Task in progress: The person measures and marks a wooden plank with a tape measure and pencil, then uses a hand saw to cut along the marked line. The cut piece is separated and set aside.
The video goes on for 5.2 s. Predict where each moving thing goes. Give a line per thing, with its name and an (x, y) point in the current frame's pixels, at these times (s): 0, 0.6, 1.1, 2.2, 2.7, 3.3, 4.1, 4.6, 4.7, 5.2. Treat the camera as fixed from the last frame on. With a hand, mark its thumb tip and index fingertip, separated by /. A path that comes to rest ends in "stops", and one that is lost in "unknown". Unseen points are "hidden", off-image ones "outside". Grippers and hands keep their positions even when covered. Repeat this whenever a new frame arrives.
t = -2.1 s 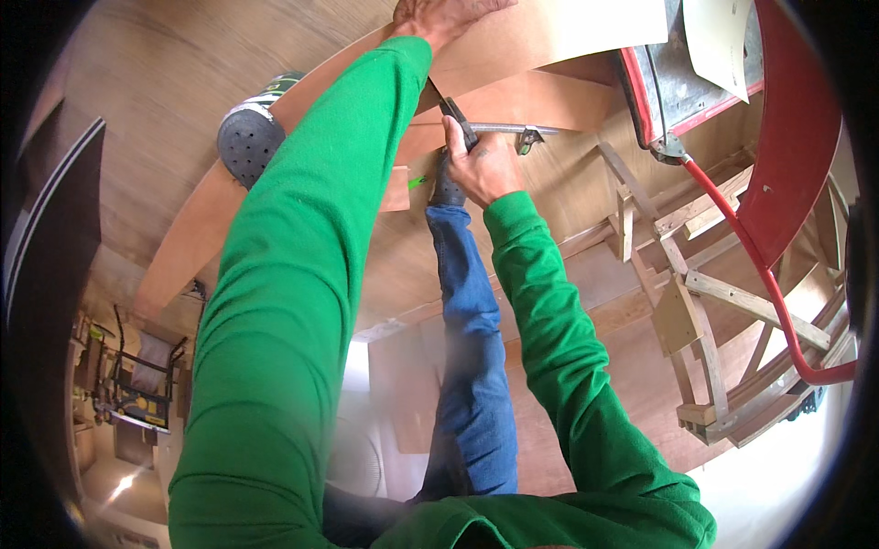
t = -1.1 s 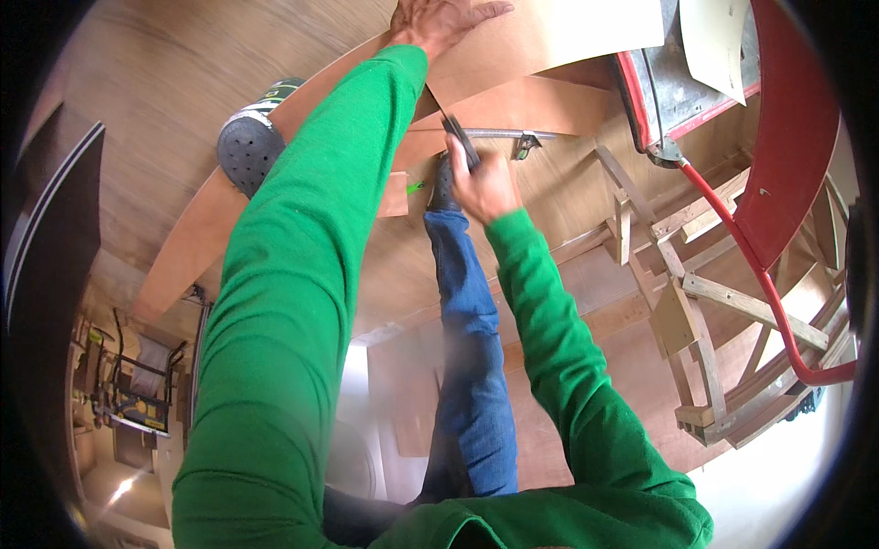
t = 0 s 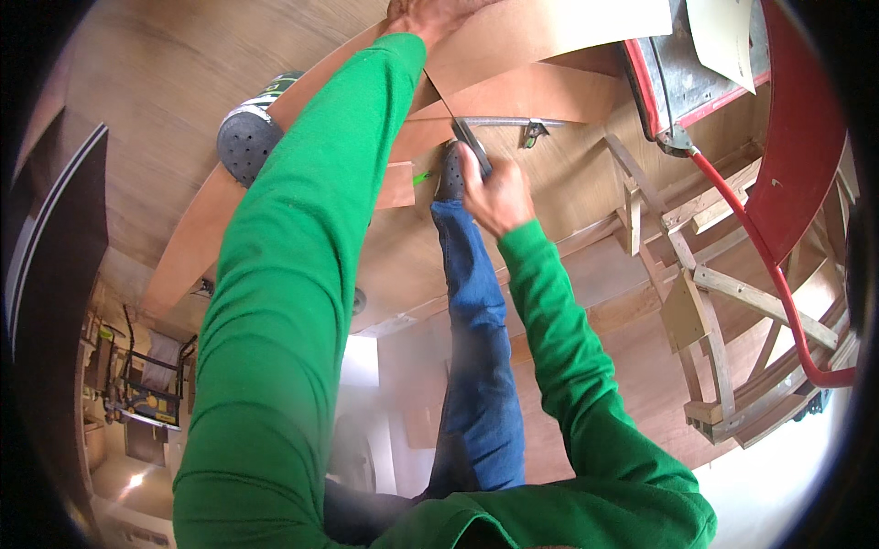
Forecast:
hand saw with black handle: (453, 119) (479, 166) (498, 166) (586, 270) (595, 190) (551, 126) (538, 157) stops
short wooden plank piece: (549, 27) (550, 27) (543, 17) (441, 182) (424, 231) (358, 173) stops
left hand: outside outside outside (381, 237)/(374, 237) (386, 261)/(364, 264) (284, 186)/(260, 180) (290, 198)/(281, 198) (278, 195)/(265, 195) (277, 198)/(264, 197) (271, 202)/(269, 199)
right hand: (461, 161)/(478, 185) (501, 239)/(510, 255) (515, 226)/(522, 244) (579, 283)/(578, 296) (575, 232)/(590, 230) (529, 148)/(535, 144) (428, 142)/(429, 127) (428, 160)/(431, 156) (426, 161)/(429, 158) (429, 176)/(423, 170)

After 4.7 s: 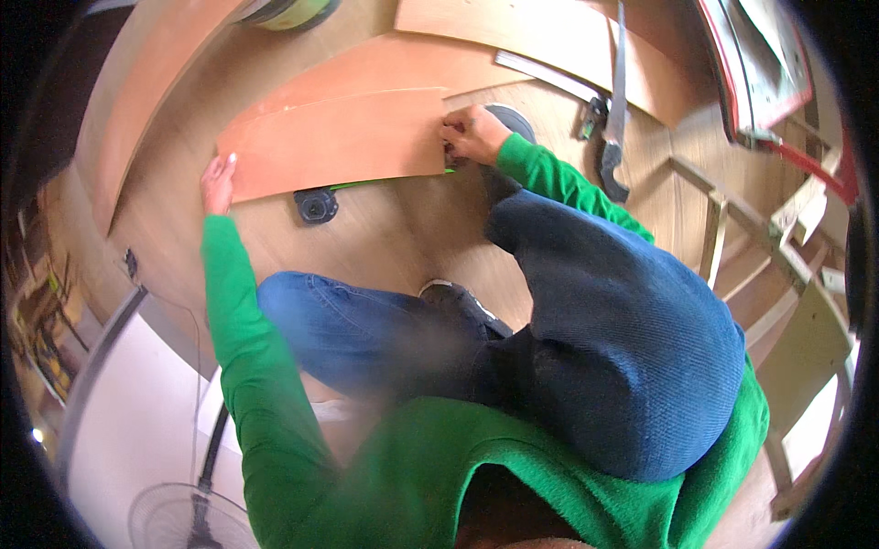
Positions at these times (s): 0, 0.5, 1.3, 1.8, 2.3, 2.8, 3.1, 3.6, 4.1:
hand saw with black handle: (617, 103) (617, 103) (617, 103) (617, 103) (617, 103) (617, 103) (617, 103) (617, 103) (623, 79)
short wooden plank piece: (336, 140) (335, 141) (334, 142) (336, 141) (337, 134) (330, 140) (314, 131) (242, 159) (240, 136)
short wooden plank piece: hidden hidden hidden hidden hidden (329, 108) (303, 86) (275, 127) (274, 138)
left hand: (232, 154)/(221, 155) (223, 156)/(224, 159) (225, 157)/(213, 159) (225, 152)/(226, 155) (223, 154)/(219, 159) (227, 151)/(230, 155) (210, 175)/(225, 180) (208, 241)/(209, 245) (152, 105)/(173, 94)
right hand: (443, 135)/(446, 138) (442, 154)/(434, 151) (442, 150)/(437, 152) (449, 145)/(432, 146) (455, 129)/(432, 120) (439, 126)/(439, 133) (434, 107)/(420, 101) (431, 171)/(422, 158) (583, 129)/(582, 113)

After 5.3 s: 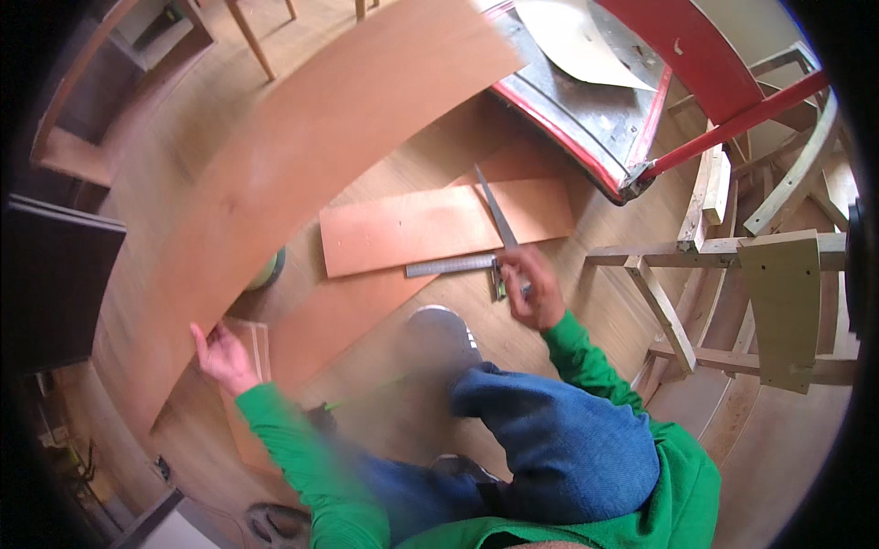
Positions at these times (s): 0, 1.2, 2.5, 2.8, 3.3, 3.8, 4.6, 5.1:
hand saw with black handle: (503, 231) (511, 265) stops
long wooden plank: (282, 165) (288, 371) stops
black tape measure with green blade: (320, 419) (320, 419) (320, 419) (320, 419) (320, 419) (322, 409) (306, 473) (353, 480)
left hand: (190, 328)/(191, 313) (272, 406)/(274, 407) (411, 501)/(394, 508) (394, 487)/(389, 496) (340, 444)/(325, 442) (339, 388)/(329, 375) (278, 436)/(287, 432) (327, 407)/(343, 404)
right hand: (509, 273)/(505, 261) (446, 322)/(446, 337) (641, 294)/(616, 293) (628, 386)/(608, 364) (524, 498)/(603, 444) (538, 511)/(623, 458) (545, 476)/(536, 471) (495, 469)/(480, 464)

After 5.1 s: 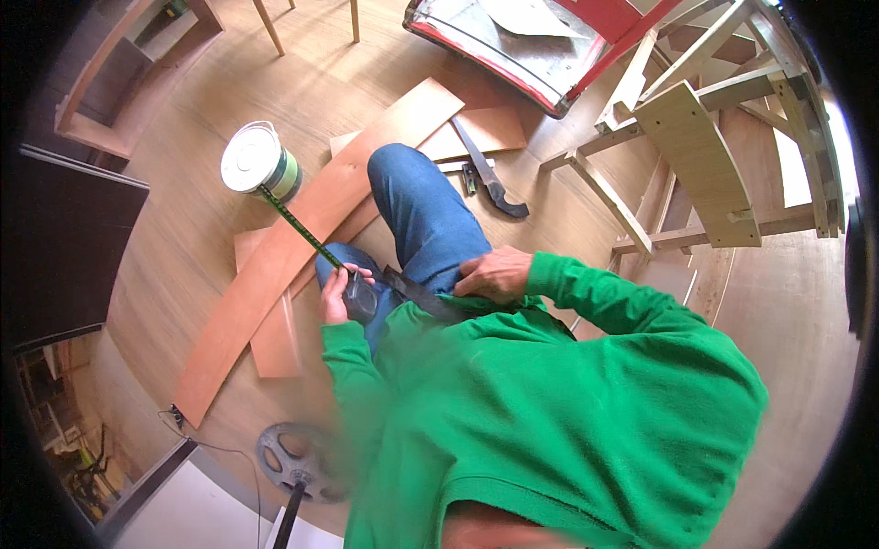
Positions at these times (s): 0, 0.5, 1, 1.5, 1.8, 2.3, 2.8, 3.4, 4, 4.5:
left hand: (338, 266)/(351, 265) (322, 284)/(333, 281) (329, 270)/(341, 269) (322, 274)/(334, 271) (331, 268)/(343, 266) (333, 262)/(345, 259) (336, 261)/(348, 257) (336, 263)/(347, 259) (343, 261)/(355, 257) (350, 258)/(362, 255)
right hand: (472, 295)/(461, 296) (465, 280)/(452, 279) (484, 283)/(463, 288) (493, 267)/(474, 266) (483, 274)/(471, 274) (473, 273)/(465, 272) (483, 270)/(477, 265) (491, 287)/(475, 285) (507, 257)/(492, 254) (560, 235)/(547, 226)

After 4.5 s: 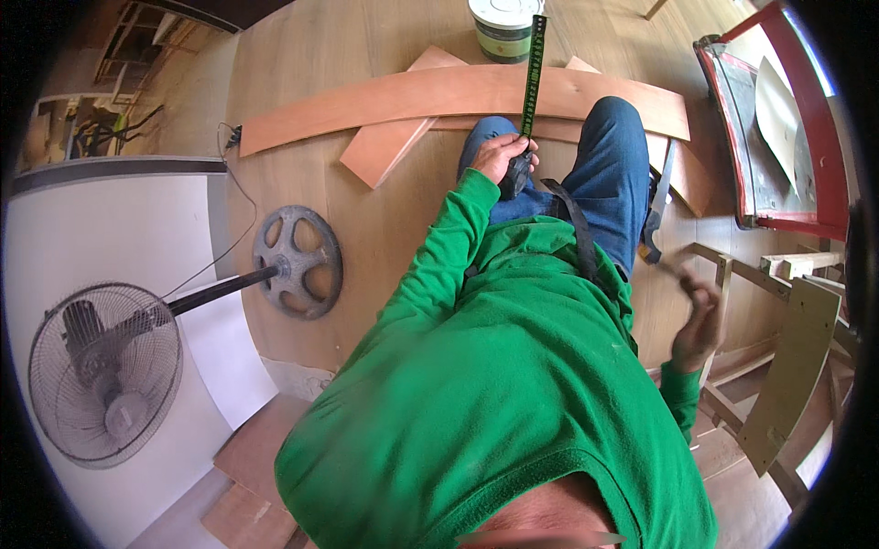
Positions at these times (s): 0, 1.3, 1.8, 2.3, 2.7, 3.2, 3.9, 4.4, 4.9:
black tape measure with green blade: (516, 170) (469, 102) (475, 97) (463, 110) (467, 112) stops
black pencil with red eraser: (676, 272) (689, 182) (660, 178) (622, 174) (597, 125) (588, 98) (578, 103) stops
left hand: (523, 140)/(533, 148) (465, 112)/(454, 118) (479, 103)/(467, 106) (481, 107)/(471, 109) stops
right hand: (695, 291)/(693, 274) (690, 144)/(686, 145) (690, 142)/(692, 145) (611, 131)/(616, 129) (599, 112)/(591, 98) (564, 100)/(561, 103) (557, 105)/(558, 106) stops

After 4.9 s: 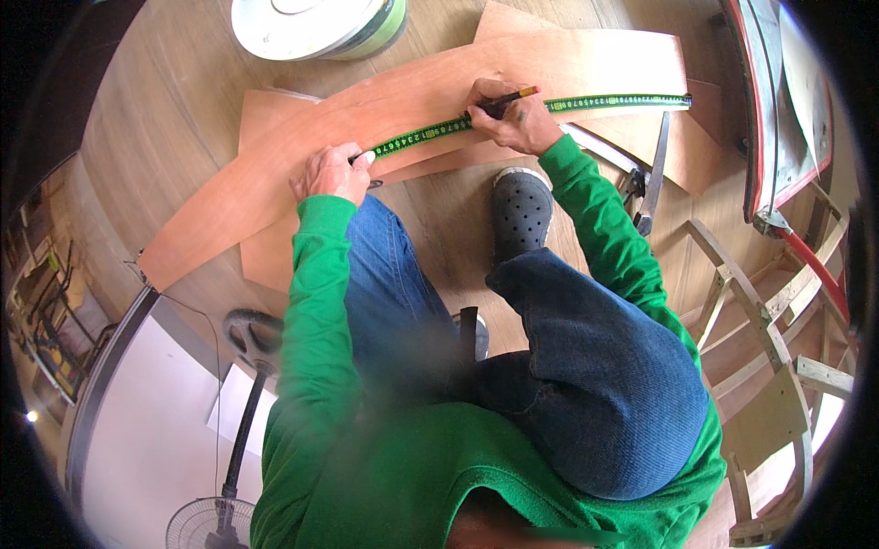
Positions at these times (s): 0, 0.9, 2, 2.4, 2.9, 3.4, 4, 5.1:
long wooden plank: (423, 96) (423, 96) (426, 99) (430, 103) (444, 95) (449, 97) stops
black tape measure with green blade: (353, 161) (426, 221) (450, 240) stops
black pencil with red eraser: (505, 99) (675, 233) (602, 174) (518, 142) (542, 140) (533, 151) stops
metal combination square: (606, 151) hidden (577, 151) (485, 128) (499, 114) (502, 106) stops
left hand: (365, 158)/(357, 159) (446, 234)/(451, 204) (387, 102)/(353, 81) (429, 65)/(405, 49) (490, 58)/(456, 33) (494, 53)/(457, 41) (491, 50)/(457, 40) (493, 68)/(467, 37)
right hand: (473, 113)/(480, 110) (688, 198)/(684, 187) (570, 194)/(575, 189) (492, 153)/(490, 158) (512, 153)/(514, 154) (514, 165)/(514, 159) stops

